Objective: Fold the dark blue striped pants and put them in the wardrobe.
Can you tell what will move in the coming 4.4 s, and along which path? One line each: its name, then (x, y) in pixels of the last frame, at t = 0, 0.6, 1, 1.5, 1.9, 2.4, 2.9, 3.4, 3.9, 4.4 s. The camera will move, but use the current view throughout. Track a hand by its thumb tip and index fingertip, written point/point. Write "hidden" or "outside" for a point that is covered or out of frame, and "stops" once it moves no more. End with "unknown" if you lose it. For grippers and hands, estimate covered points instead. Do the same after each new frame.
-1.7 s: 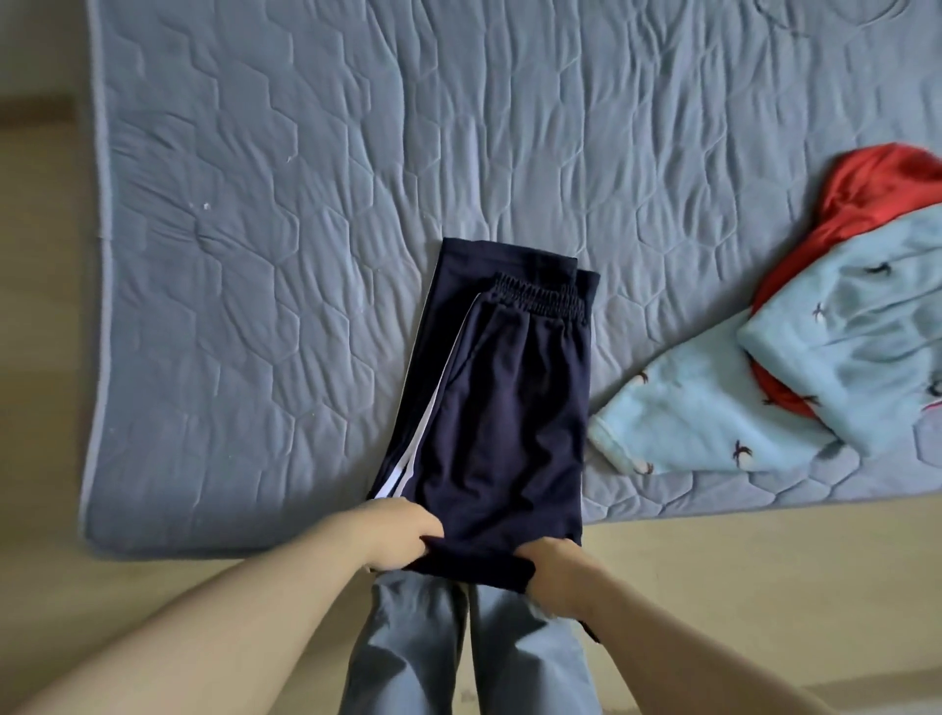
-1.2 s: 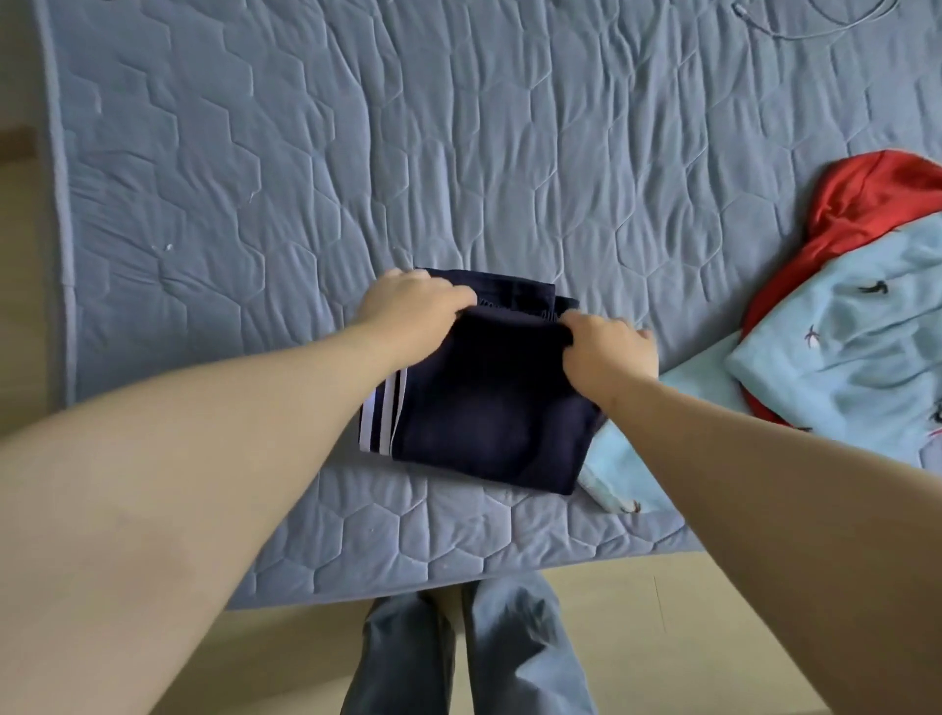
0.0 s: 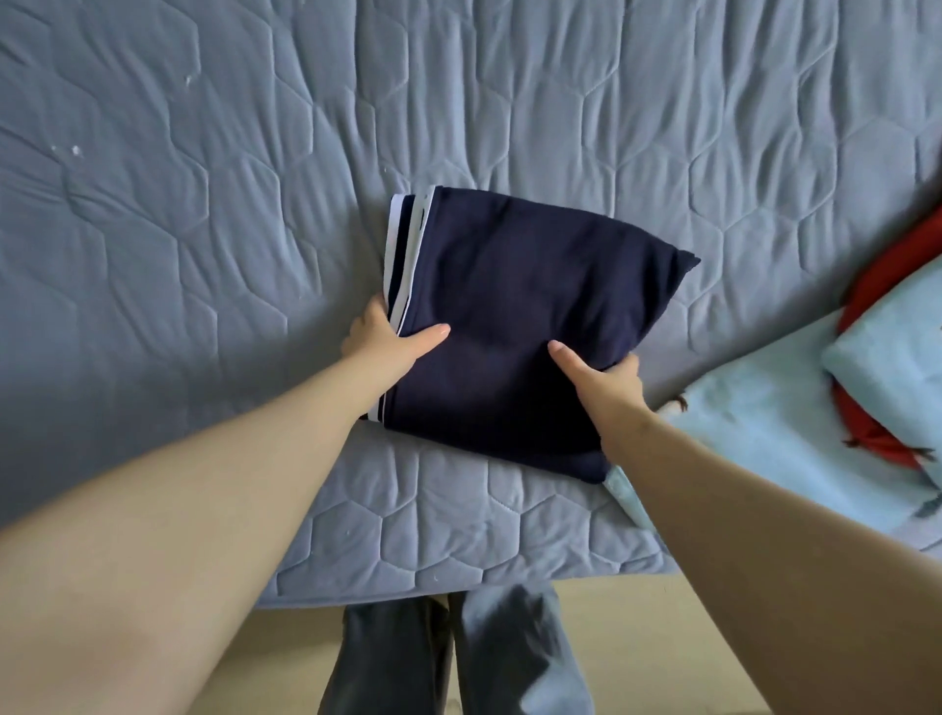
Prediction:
dark blue striped pants: (518, 327) (426, 350) hidden hidden hidden hidden hidden hidden hidden hidden
left hand: (445, 324)/(378, 293) (313, 344)/(323, 349) unknown
right hand: (552, 336)/(605, 348) (496, 314)/(525, 325) unknown

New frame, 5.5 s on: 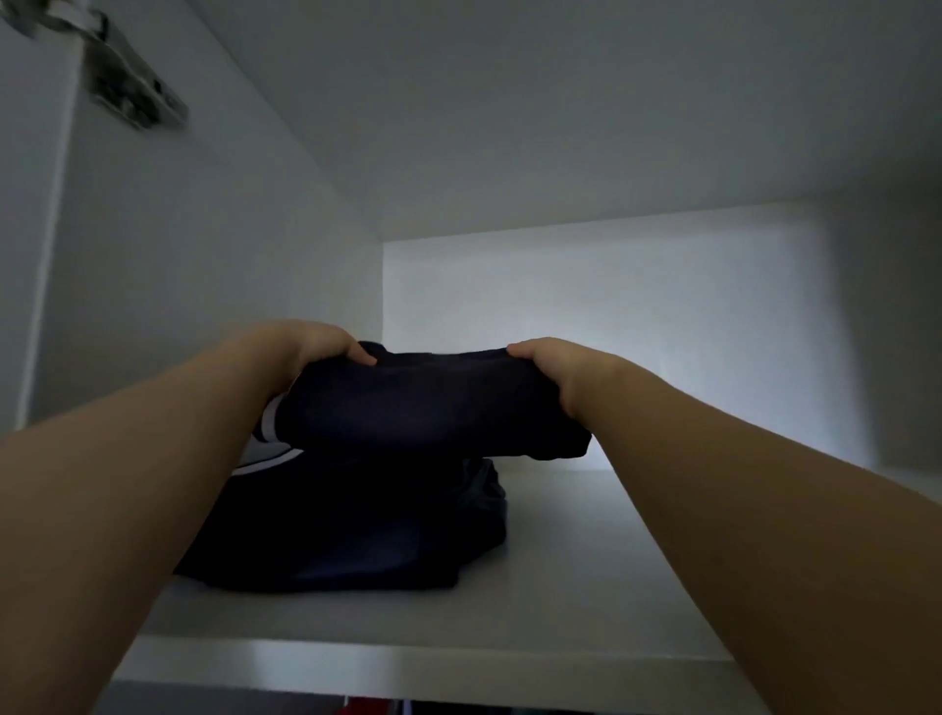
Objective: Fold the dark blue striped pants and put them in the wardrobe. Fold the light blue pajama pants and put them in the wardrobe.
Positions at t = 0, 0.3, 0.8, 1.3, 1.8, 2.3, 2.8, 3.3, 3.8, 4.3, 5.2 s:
dark blue striped pants: (430, 402) (378, 412) (366, 474) (362, 487) (295, 482) (295, 482) hidden hidden hidden hidden hidden
left hand: (376, 373)/(366, 389) (324, 375)/(304, 398) (296, 436)/(257, 427) (267, 430)/(268, 434) (481, 556)/(504, 592) unknown
right hand: (502, 358)/(502, 380) (454, 361)/(456, 386) (419, 450)/(441, 470) (454, 451)/(514, 424) (735, 601)/(692, 534) unknown

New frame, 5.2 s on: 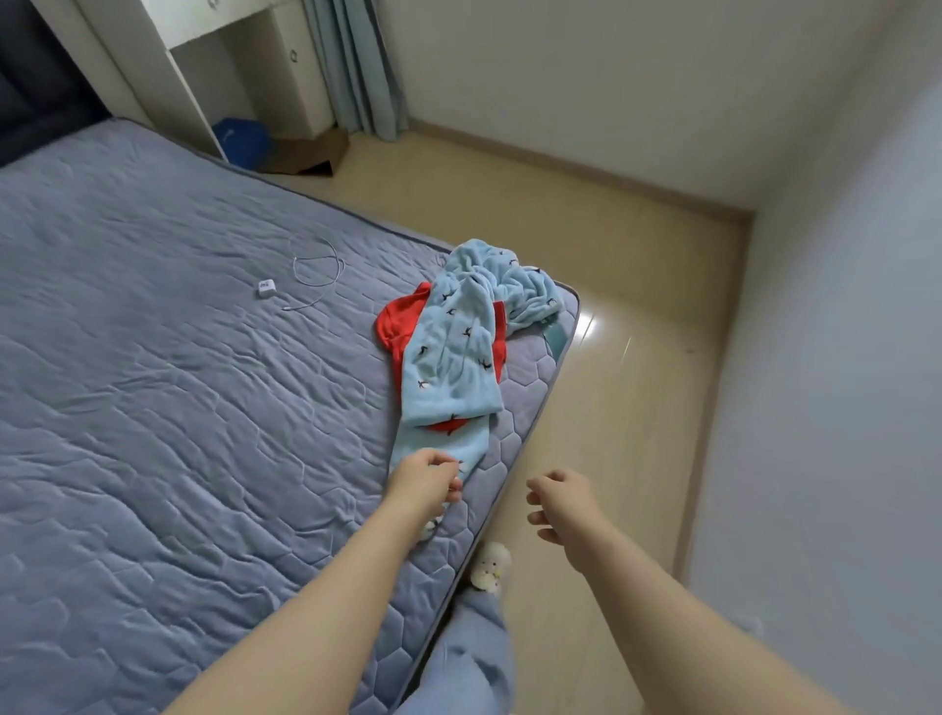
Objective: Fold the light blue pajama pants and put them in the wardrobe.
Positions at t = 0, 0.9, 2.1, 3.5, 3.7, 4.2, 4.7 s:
light blue pajama pants: (459, 354) (459, 354) (446, 311) (132, 131) (119, 132) (142, 141) (208, 132)
left hand: (449, 461)/(458, 465) (476, 285)/(483, 281) (418, 265)/(413, 261) outside outside outside (150, 82)/(137, 93)
right hand: (535, 486)/(529, 488) (524, 283)/(525, 280) (483, 241)/(477, 238) outside outside outside outside

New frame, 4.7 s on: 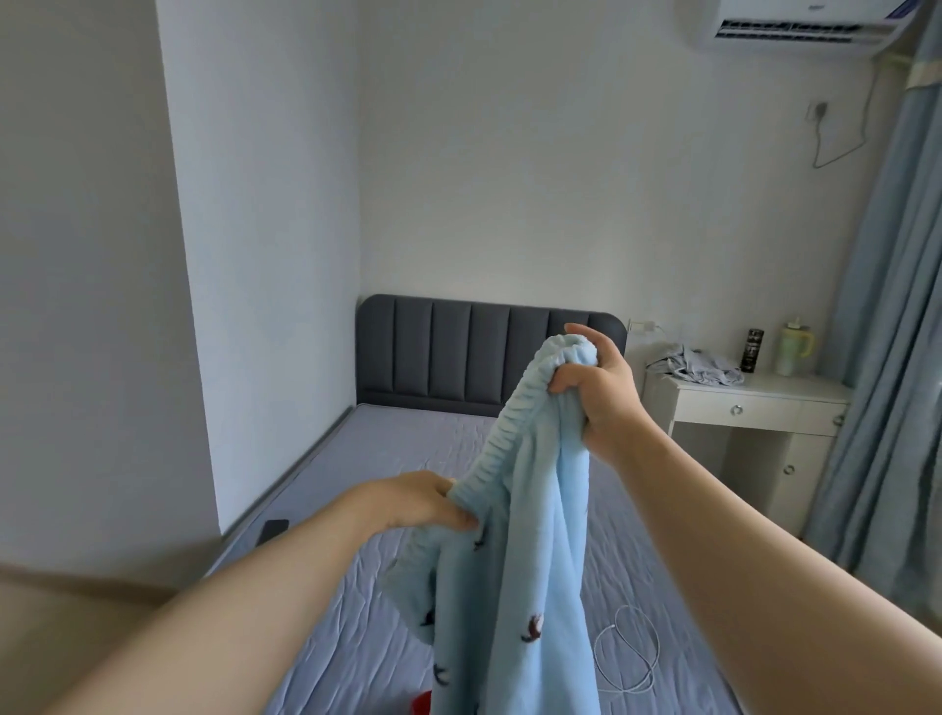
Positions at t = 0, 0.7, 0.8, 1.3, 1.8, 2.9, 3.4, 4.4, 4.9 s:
light blue pajama pants: (518, 553) (482, 568) (479, 560) (472, 508) (486, 528) (460, 503) (412, 463) outside (58, 424)
left hand: (475, 528)/(476, 521) (434, 462)/(405, 473) (420, 442)/(398, 446) (389, 382)/(374, 394) (444, 395)/(427, 435) (435, 362)/(451, 314) (305, 299)/(304, 267) outside outside
right hand: (550, 388)/(559, 328) (607, 424)/(593, 406) (609, 432)/(601, 424) (612, 387)/(619, 393) (563, 376)/(562, 395) (496, 408)/(498, 388) (446, 322)/(447, 294) outside (77, 254)/(122, 277)

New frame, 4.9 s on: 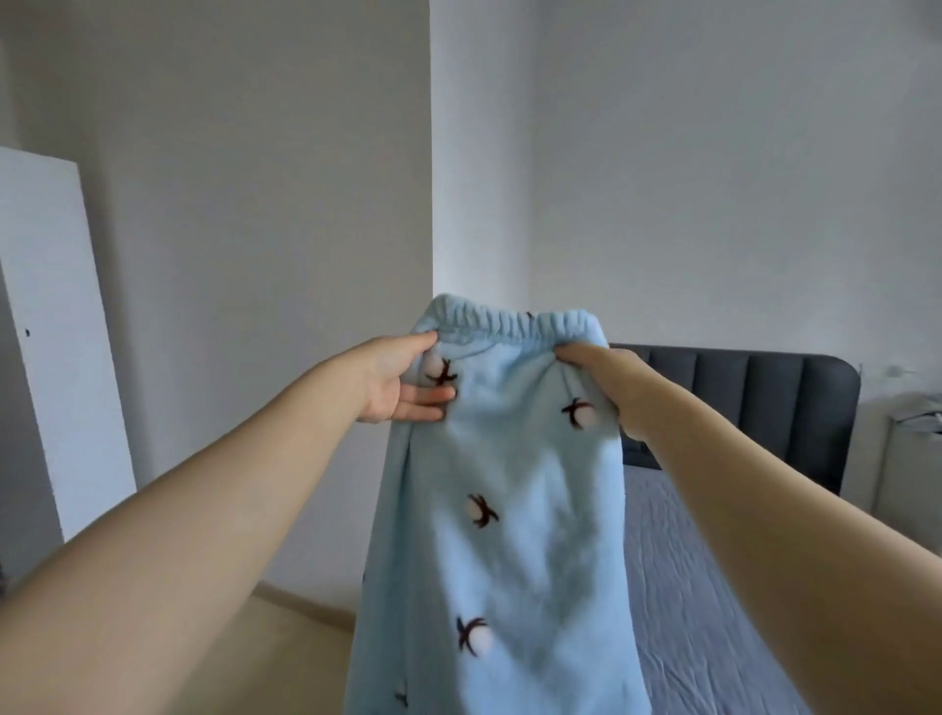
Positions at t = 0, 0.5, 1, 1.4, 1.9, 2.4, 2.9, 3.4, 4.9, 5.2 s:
light blue pajama pants: (503, 509) (554, 418) (569, 461) outside outside outside outside outside outside outside
left hand: (441, 335)/(443, 357) (519, 255)/(521, 256) (499, 380)/(482, 369) (452, 714)/(455, 678) outside (557, 663)/(529, 624) outside outside outside unknown
right hand: (548, 348)/(555, 365) (643, 286)/(640, 266) (648, 388)/(639, 385) outside outside outside/(661, 691) outside outside outside outside

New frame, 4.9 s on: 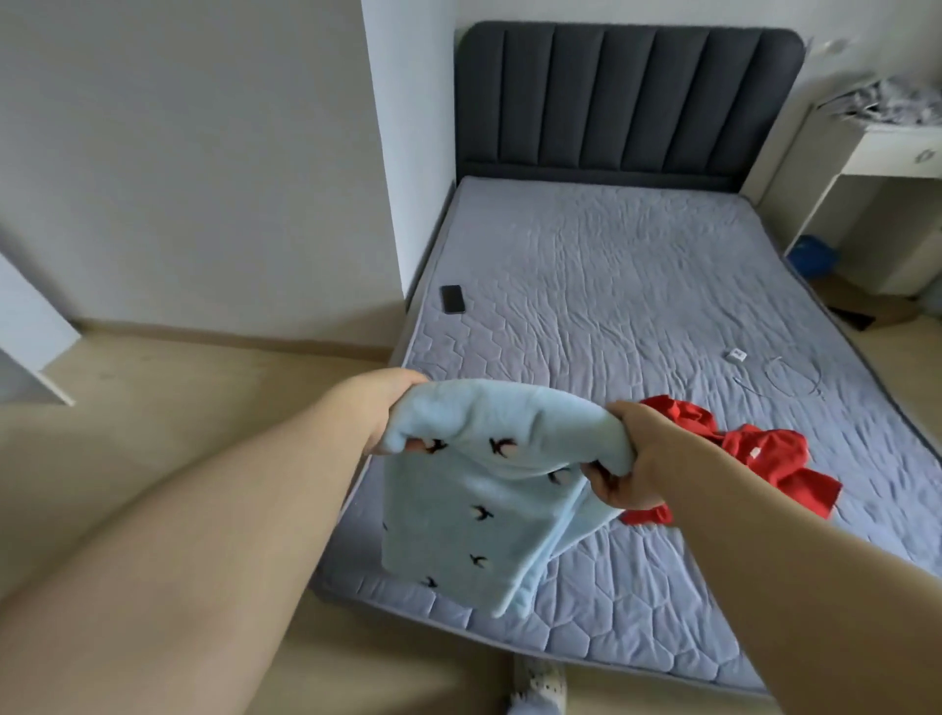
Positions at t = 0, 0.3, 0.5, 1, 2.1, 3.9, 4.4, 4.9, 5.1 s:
light blue pajama pants: (493, 486) (472, 592) (490, 578) (569, 362) (529, 444) (351, 168) outside outside outside
right hand: (578, 413)/(583, 447) (579, 495)/(581, 526) (584, 504)/(586, 531) (602, 392)/(606, 405) (562, 548)/(564, 557) (411, 149)/(409, 190) outside outside outside

